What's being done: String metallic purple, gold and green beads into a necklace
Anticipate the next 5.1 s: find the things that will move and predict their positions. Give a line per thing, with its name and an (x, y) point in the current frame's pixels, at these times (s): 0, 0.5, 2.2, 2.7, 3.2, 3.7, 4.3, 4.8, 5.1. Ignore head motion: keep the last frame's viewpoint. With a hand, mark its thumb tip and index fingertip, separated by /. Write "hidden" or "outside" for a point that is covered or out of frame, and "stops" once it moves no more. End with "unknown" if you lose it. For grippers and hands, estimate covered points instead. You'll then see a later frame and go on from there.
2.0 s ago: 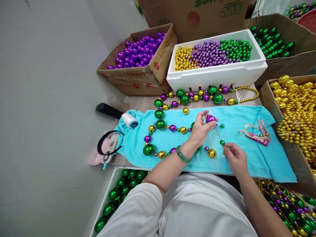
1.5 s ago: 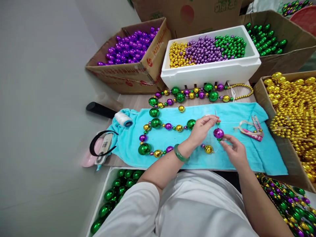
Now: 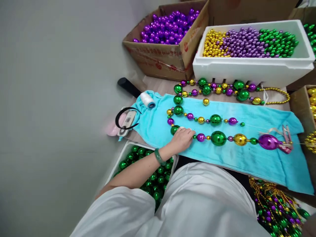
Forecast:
long beading needle: hidden (300, 143) (265, 106) (235, 119) (225, 120) (223, 123) (225, 119) (221, 119) (219, 120)
partly strung bead necklace: (205, 130) (191, 119) (187, 118) stops
medium purple bead: (233, 139) (227, 134) stops
small gold bead: hidden hidden hidden (225, 98) (214, 101) (213, 101) (232, 134) (229, 133) (228, 135)
large green bead: (178, 100) (178, 100) (178, 100) (178, 100) (178, 100) (178, 100) (184, 97) (190, 94) (201, 97)
left hand: (191, 138)/(195, 134) (175, 127)/(176, 123) (226, 49)/(226, 49) (224, 97)/(228, 94) (213, 102)/(215, 96) (214, 103)/(213, 99) (186, 96)/(181, 90) (195, 100)/(190, 87) (200, 96)/(202, 93)

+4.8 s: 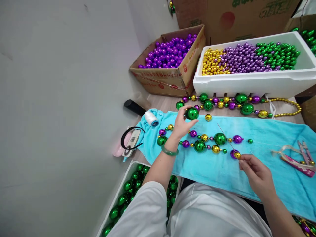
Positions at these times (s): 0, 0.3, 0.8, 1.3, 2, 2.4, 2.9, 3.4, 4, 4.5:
long beading needle: (227, 138) (224, 140) (228, 143) (224, 144) (222, 144) (231, 147) (233, 146) (238, 137) (282, 127) (266, 134)
small gold bead: (237, 155) (235, 157) (237, 159) (234, 159) (232, 158) (236, 157) (239, 156) (252, 158) hidden hidden
large green bead: (192, 114) (203, 118) (209, 122) (209, 123) (210, 123) (223, 132) (225, 134) (247, 149) (263, 154) (263, 154)
left hand: (197, 120)/(191, 107) (201, 118)/(204, 114) (203, 118)/(209, 118) (200, 117)/(214, 119) (202, 118)/(214, 121) (219, 130)/(220, 125) (223, 134)/(223, 126) (245, 144)/(250, 141) (286, 135)/(286, 137) (274, 123)/(271, 127)
right hand: (240, 161)/(238, 161) (239, 163)/(237, 163) (242, 166)/(240, 166) (238, 166)/(237, 166) (236, 165)/(234, 165) (238, 162)/(236, 162) (241, 162)/(240, 162) (254, 161)/(253, 160) (275, 154)/(270, 148) (273, 153)/(270, 153)

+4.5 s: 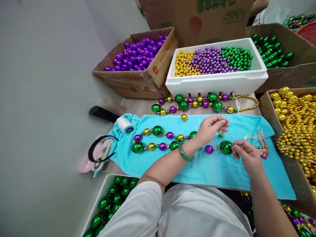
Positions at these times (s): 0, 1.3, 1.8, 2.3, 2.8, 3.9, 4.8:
long beading needle: (227, 129) (242, 118) (224, 124) (216, 127) (217, 126) (209, 133) (219, 134)
small light purple bead: hidden hidden (213, 99) (203, 104) (225, 141) (219, 146) (223, 141)
medium gold bead: (184, 117) hidden hidden hidden (185, 117) (195, 112) (214, 122)
right hand: (234, 145)/(234, 145) (248, 141)/(244, 137) (234, 143)/(231, 141) (228, 146)/(225, 145) (227, 146)/(225, 145) (222, 152)/(220, 151) (225, 147)/(224, 147)

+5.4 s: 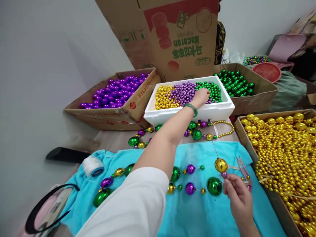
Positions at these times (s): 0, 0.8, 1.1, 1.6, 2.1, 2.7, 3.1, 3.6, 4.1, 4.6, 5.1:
long beading needle: (216, 151) (218, 149) (200, 158) (190, 164) (194, 168) (211, 172) (229, 173) (236, 175) (221, 200) (149, 183) (164, 178)
small light purple bead: (224, 174) (228, 177) (217, 186) (209, 189) (212, 190) (207, 221) (207, 221) (207, 221) (207, 221) (209, 219) (211, 217)
medium gold bead: (221, 165) (223, 168) (212, 174) (206, 176) (208, 176) (186, 215) stops
small green bead: hidden (209, 117) (189, 136) (183, 141) (192, 151) (196, 187) (199, 217) stops
left hand: (209, 95)/(210, 96) (213, 114)/(217, 111) (186, 142)/(189, 136) (171, 155)/(175, 146) (181, 170)/(184, 150) (216, 174)/(217, 176) (215, 178)/(218, 174) (183, 217)/(185, 206) (201, 218)/(203, 205) (169, 198)/(173, 194) (176, 200)/(179, 197)
right hand: (227, 181)/(224, 178) (233, 184)/(231, 180) (219, 198)/(218, 194) (209, 207)/(209, 201) (212, 203)/(211, 200) (222, 194)/(222, 179) (228, 190)/(226, 188) (236, 207)/(235, 199) (228, 222)/(223, 210) (206, 215)/(207, 212) (206, 213)/(208, 211)

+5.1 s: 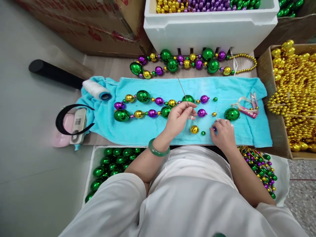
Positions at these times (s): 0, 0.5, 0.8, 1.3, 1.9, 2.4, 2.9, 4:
long beading needle: (182, 90) (173, 88) (180, 80) (190, 88) (177, 92) (164, 90) (168, 91) (182, 90)
medium purple bead: (201, 113) (201, 113) (195, 120) stops
small gold bead: (214, 114) (214, 114) (202, 122) stops
large green bead: (232, 115) (223, 114) (209, 119) (207, 121) stops
small light purple bead: (215, 130) (226, 124) (222, 120) (216, 115) (209, 110) (211, 110) stops
left hand: (195, 108)/(196, 108) (186, 102)/(189, 102) (192, 99)/(196, 98) (211, 104)/(211, 103) (191, 96)/(194, 91) (189, 96)/(190, 93) (192, 97)/(192, 95) (202, 102)/(205, 100)
right hand: (212, 127)/(212, 127) (242, 115)/(239, 116) (258, 84)/(265, 84) (209, 101)/(214, 103) (212, 106)/(213, 109) (211, 114)/(212, 118) (210, 113)/(211, 117) (242, 99)/(241, 104)

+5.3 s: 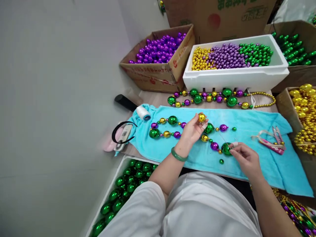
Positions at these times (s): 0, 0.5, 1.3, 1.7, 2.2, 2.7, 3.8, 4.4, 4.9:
long beading needle: (219, 135) (219, 136) (218, 137) (218, 136) (219, 136) (231, 121) (214, 136) (217, 137) (245, 117)
small light purple bead: (231, 146) (231, 148) (231, 149) (231, 149) (231, 149) (240, 149) hidden hidden hidden
medium gold bead: (201, 118) (202, 116) (201, 117) (200, 116) (204, 118) (239, 139) (227, 151) (226, 148) (245, 134)
small green bead: (221, 161) (221, 161) (221, 161) (221, 161) (221, 161) (221, 161) (200, 119) (209, 126) (245, 127)
left hand: (198, 113)/(202, 115) (197, 112)/(202, 114) (195, 114)/(201, 115) (195, 113)/(201, 115) (201, 116)/(202, 115) (228, 156)/(226, 151) (197, 119)/(200, 117) (208, 125)/(208, 121) (250, 124)/(252, 128)
right hand: (231, 150)/(233, 155) (230, 152)/(232, 157) (229, 152)/(231, 157) (231, 153)/(233, 158) (230, 152)/(232, 157) (240, 146)/(241, 149) (231, 156)/(232, 160) (229, 153)/(231, 157) (245, 142)/(245, 140)

